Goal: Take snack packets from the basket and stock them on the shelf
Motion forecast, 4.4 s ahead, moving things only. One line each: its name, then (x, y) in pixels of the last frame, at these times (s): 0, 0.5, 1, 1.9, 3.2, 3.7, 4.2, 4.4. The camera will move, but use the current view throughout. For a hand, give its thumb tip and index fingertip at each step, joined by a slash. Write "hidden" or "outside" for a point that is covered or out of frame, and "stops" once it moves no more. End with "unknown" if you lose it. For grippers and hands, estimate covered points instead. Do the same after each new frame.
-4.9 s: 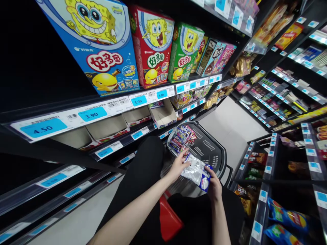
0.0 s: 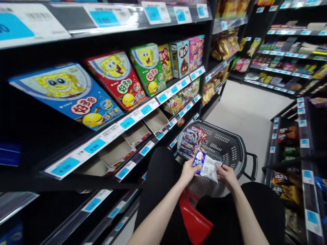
purple and white candy packet: (207, 166) (204, 161) (210, 179) (207, 166) (212, 164) (211, 167) (209, 166) (208, 166)
left hand: (203, 167)/(201, 163) (198, 160)/(196, 155) (207, 182)/(206, 167) (199, 163)/(199, 163) (202, 165)/(201, 170) (198, 163)/(195, 171) (198, 161)/(198, 161) (199, 165)/(195, 156)
right hand: (216, 166)/(215, 166) (214, 165)/(213, 164) (217, 169)/(217, 167) (216, 169)/(215, 164) (222, 165)/(223, 169) (222, 164)/(224, 170) (223, 164)/(219, 165) (219, 166)/(220, 161)

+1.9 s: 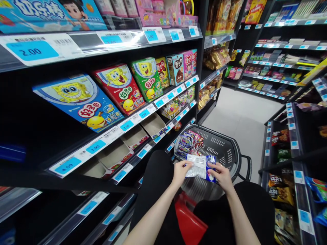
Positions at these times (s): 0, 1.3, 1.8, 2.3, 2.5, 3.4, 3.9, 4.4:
left hand: (193, 164)/(193, 165) (196, 166)/(196, 171) (192, 164)/(190, 173) (192, 163)/(192, 163) (193, 166)/(190, 158) (192, 161)/(193, 163) (193, 163)/(191, 163) (190, 161)/(191, 160)
right hand: (209, 170)/(208, 165) (215, 166)/(216, 170) (215, 165)/(217, 171) (216, 165)/(212, 166) (212, 167)/(213, 163) (217, 164)/(215, 166) (214, 165)/(213, 164) (215, 168)/(214, 168)

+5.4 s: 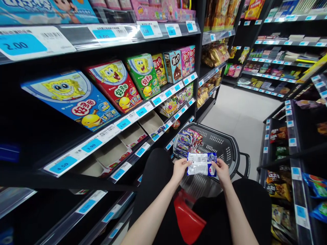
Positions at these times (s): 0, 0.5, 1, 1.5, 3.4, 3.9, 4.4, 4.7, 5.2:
yellow candy packet: hidden hidden hidden hidden (172, 101) (193, 156) (203, 166) (202, 168) (206, 169)
left hand: (193, 162)/(192, 163) (192, 163)/(190, 159) (192, 162)/(191, 167) (191, 162)/(188, 169) (199, 177)/(200, 173) (186, 158)/(185, 147) (196, 167)/(197, 160) (193, 165)/(196, 163) (198, 170)/(199, 164)
right hand: (211, 162)/(212, 161) (214, 163)/(214, 158) (211, 165)/(213, 168) (212, 164)/(210, 162) (173, 106)/(173, 105) (204, 159)/(206, 153) (213, 169)/(214, 162) (212, 168)/(212, 169) (215, 167)/(217, 170)

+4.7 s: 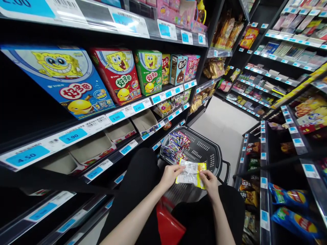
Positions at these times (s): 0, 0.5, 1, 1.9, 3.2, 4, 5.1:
yellow candy packet: (191, 174) (195, 175) (192, 173) (194, 169) (192, 170) (187, 143) (175, 156)
left hand: (183, 169)/(186, 168) (187, 175)/(188, 169) (182, 169)/(183, 172) (184, 173)/(186, 167) (183, 167)/(183, 164) (181, 190)/(178, 184) (179, 192)/(179, 187)
right hand: (200, 174)/(200, 175) (204, 173)/(204, 176) (201, 172)/(202, 176) (204, 173)/(203, 173) (200, 172)/(198, 168) (192, 141)/(194, 144) (162, 108)/(161, 108)

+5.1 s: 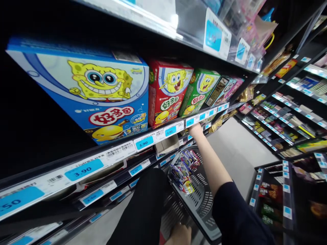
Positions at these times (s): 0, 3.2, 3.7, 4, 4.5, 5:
left hand: outside/(188, 236) (205, 219)/(199, 217) (202, 220)/(199, 208) (202, 219)/(198, 219) (203, 224)/(198, 211) (207, 222)/(199, 221)
right hand: (189, 126)/(187, 124) (233, 225)/(218, 224) (221, 228)/(215, 218) (224, 230)/(219, 223) (222, 233)/(222, 215) (228, 235)/(224, 230)

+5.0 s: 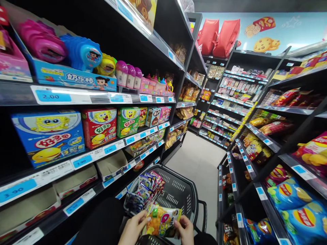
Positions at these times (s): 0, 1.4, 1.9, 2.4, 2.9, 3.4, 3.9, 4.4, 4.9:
yellow candy packet: (162, 221) (159, 213) (163, 215) stops
yellow candy packet: hidden hidden hidden (145, 147) (156, 210) (162, 231) (162, 235) (164, 243) (163, 229)
left hand: (152, 217)/(148, 224) outside unknown
right hand: (175, 221)/(175, 222) (168, 209)/(166, 210) (147, 169)/(145, 166) (148, 151)/(144, 148) (170, 208)/(164, 205) (170, 230)/(171, 226) (171, 231)/(171, 235) (171, 229)/(172, 232) (174, 237)/(174, 223)

